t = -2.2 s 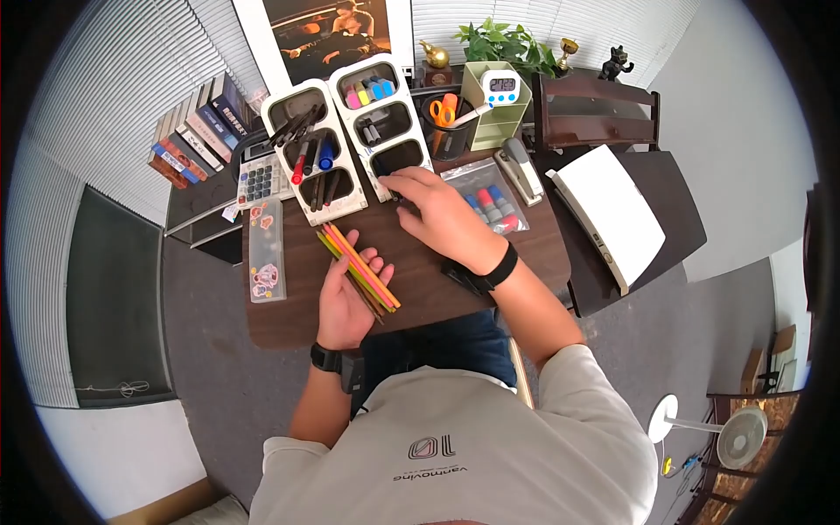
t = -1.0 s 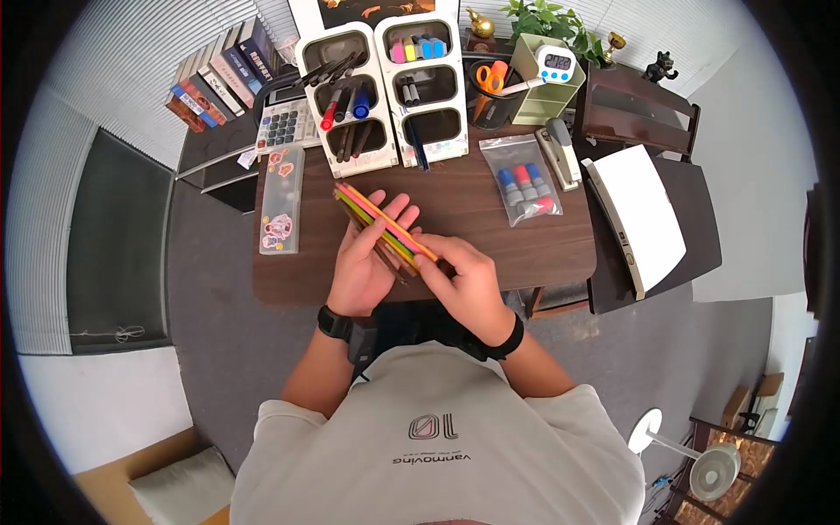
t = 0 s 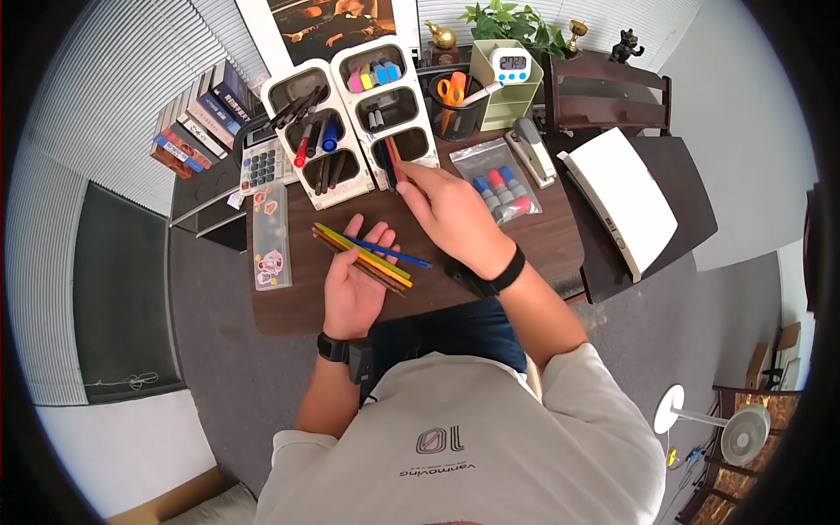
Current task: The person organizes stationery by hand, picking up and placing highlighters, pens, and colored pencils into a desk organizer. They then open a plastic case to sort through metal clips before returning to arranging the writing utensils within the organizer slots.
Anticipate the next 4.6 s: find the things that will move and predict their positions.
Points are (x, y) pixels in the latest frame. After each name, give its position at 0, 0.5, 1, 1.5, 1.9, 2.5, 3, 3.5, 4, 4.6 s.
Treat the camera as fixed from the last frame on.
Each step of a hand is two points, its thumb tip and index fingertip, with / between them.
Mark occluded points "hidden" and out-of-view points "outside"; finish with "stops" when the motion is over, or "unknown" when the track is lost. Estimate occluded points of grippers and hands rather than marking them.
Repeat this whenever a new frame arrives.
blue pencil: (383, 249) (377, 240) (371, 245) (441, 171) (415, 158) hidden hidden hidden hidden hidden
right hand: (404, 189)/(403, 171) (413, 266)/(411, 249) (413, 268)/(409, 249) (474, 198)/(478, 182) (442, 177)/(445, 166) (422, 192)/(417, 174) (428, 197)/(416, 165) (420, 186)/(411, 167) (419, 191)/(411, 161) (394, 285)/(391, 265)

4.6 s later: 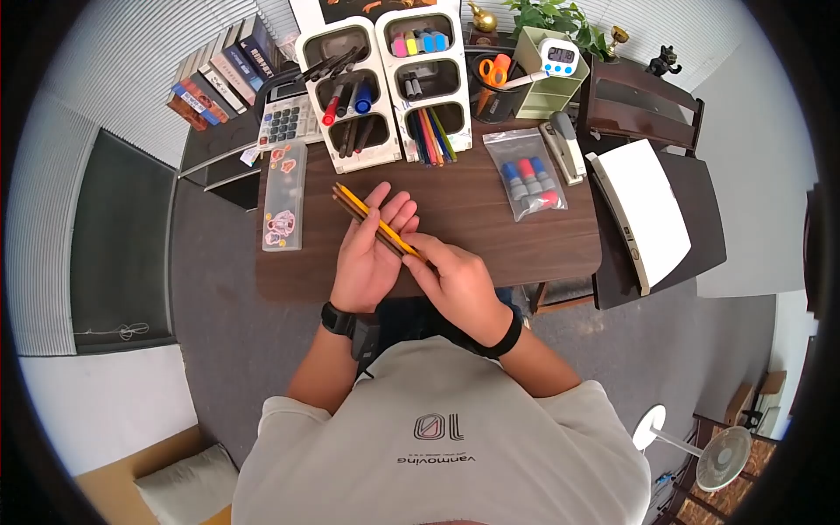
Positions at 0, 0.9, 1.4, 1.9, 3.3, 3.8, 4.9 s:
bunch of colored pencils: (377, 222) (380, 231) (445, 133) (445, 133) (443, 135) (447, 136) (488, 225)
dark brown pencil: (371, 224) (378, 231) (415, 234) hidden hidden hidden hidden
left hand: (371, 209)/(385, 185) (353, 205)/(390, 185) (382, 201)/(431, 192) (395, 155)/(450, 158) (392, 159)/(454, 156) (424, 121)/(461, 127) (434, 249)/(433, 207)
right hand: (412, 261)/(412, 240) (460, 155)/(466, 137) (442, 268)/(444, 240) (463, 166)/(473, 140) (461, 190)/(471, 146) (467, 187)/(485, 141) (455, 228)/(459, 210)

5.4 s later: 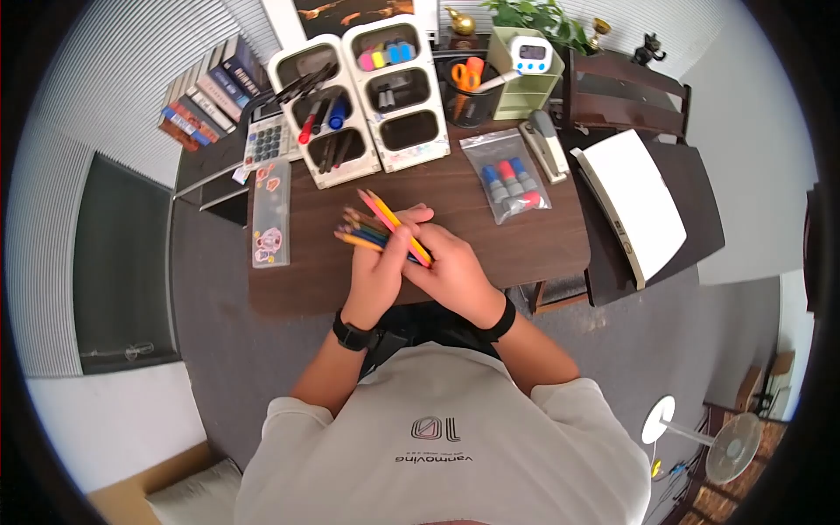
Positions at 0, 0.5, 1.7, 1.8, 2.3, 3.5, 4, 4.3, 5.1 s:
bunch of colored pencils: (385, 232) (357, 237) (358, 241) (362, 240) (363, 242) (365, 243) (364, 244) (359, 246) (365, 241)
left hand: (407, 230)/(418, 218) (346, 218)/(363, 204) (347, 220)/(361, 202) (350, 220)/(364, 203) (350, 228)/(370, 197) (361, 223)/(372, 199) (355, 222)/(368, 200) (351, 221)/(369, 196) (345, 222)/(370, 198)
right hand: (404, 263)/(401, 228) (409, 243)/(407, 223) (417, 247)/(414, 229) (418, 250)/(415, 232) (422, 181)/(417, 162) (407, 259)/(413, 249) (419, 252)/(416, 233) (449, 238)/(445, 221) (424, 178)/(419, 155)

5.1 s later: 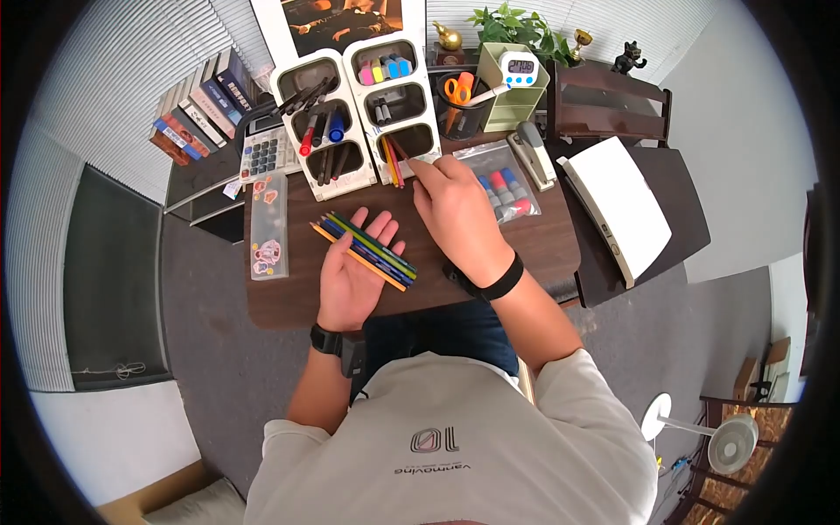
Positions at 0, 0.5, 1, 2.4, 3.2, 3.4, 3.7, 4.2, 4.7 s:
bunch of colored pencils: (365, 251) (364, 250) (365, 249) (362, 254) (361, 252) (359, 250) (358, 258) (406, 159) (406, 159)
right hand: (423, 187)/(418, 166) (419, 189)/(408, 164) (414, 213)/(416, 191) (436, 182)/(430, 168) (400, 270)/(402, 249) (399, 280)/(396, 262) (442, 249)/(442, 231) (435, 186)/(428, 168) (403, 291)/(397, 268)

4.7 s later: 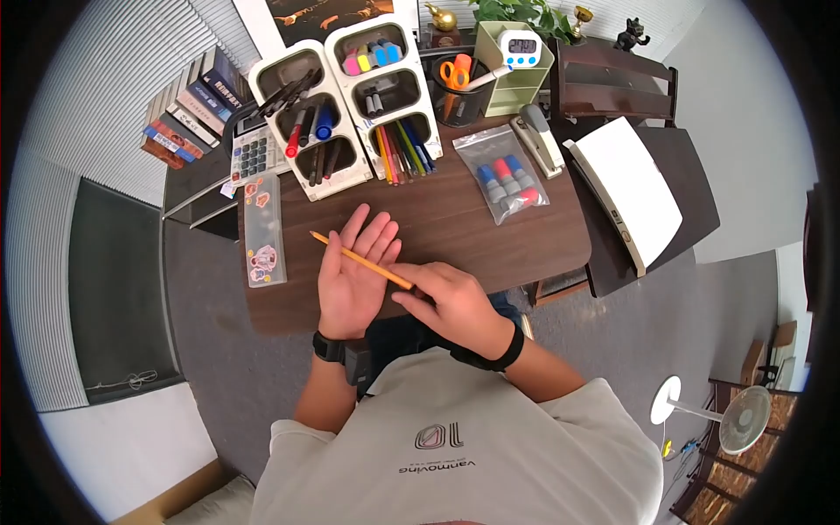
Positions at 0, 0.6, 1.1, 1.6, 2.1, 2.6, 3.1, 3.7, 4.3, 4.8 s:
bunch of colored pencils: (402, 152) (402, 152) (402, 152) (406, 152) (445, 230) (442, 269) (398, 249) (371, 241) (376, 255) (374, 253)
light orange pencil: (362, 260) (380, 261) hidden hidden hidden hidden hidden hidden hidden hidden
navy pencil: hidden hidden hidden hidden hidden hidden hidden (382, 228) (389, 156) (391, 154)
left hand: (330, 232)/(364, 207) (326, 233)/(374, 207) (341, 235)/(378, 212) (391, 139)/(432, 143) (454, 279)/(449, 287) (434, 273)/(435, 233) (439, 252)/(442, 241) (363, 223)/(377, 207) (358, 235)/(384, 208) (362, 233)/(385, 206)
right hand: (405, 296)/(397, 272) (429, 281)/(423, 271) (446, 208)/(453, 170) (455, 239)/(454, 217) (440, 248)/(450, 227) (429, 270)/(441, 254) (420, 268)/(424, 242) (425, 258)/(421, 237) (403, 188)/(405, 169) (399, 188)/(402, 157)

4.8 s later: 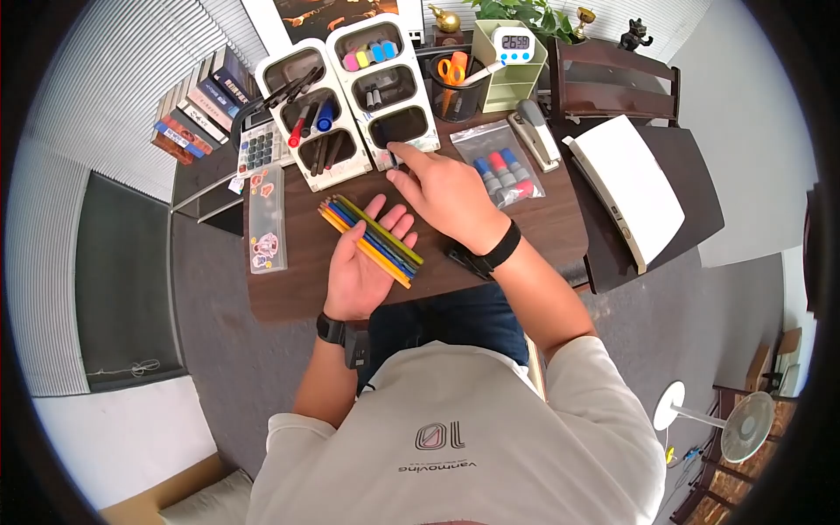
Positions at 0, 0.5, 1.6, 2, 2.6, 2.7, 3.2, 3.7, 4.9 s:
bunch of colored pencils: (370, 240) (356, 239) (367, 240) (353, 237) stops
blue pencil: hidden (363, 235) (376, 225) (367, 221) (418, 136) (416, 150) (400, 148) stops
olive green pencil: (378, 228) (367, 225) (392, 141) stops
dark green pencil: hidden hidden hidden hidden (377, 225) (376, 224) (382, 220) (388, 215) (399, 144)
right hand: (394, 176)/(398, 148) (406, 262)/(416, 257) (410, 173)/(402, 151) (400, 256)/(415, 251) (443, 169)/(443, 146) (421, 171)/(419, 149) (413, 187)/(404, 159) (429, 229)/(429, 216) (405, 253)/(414, 247)

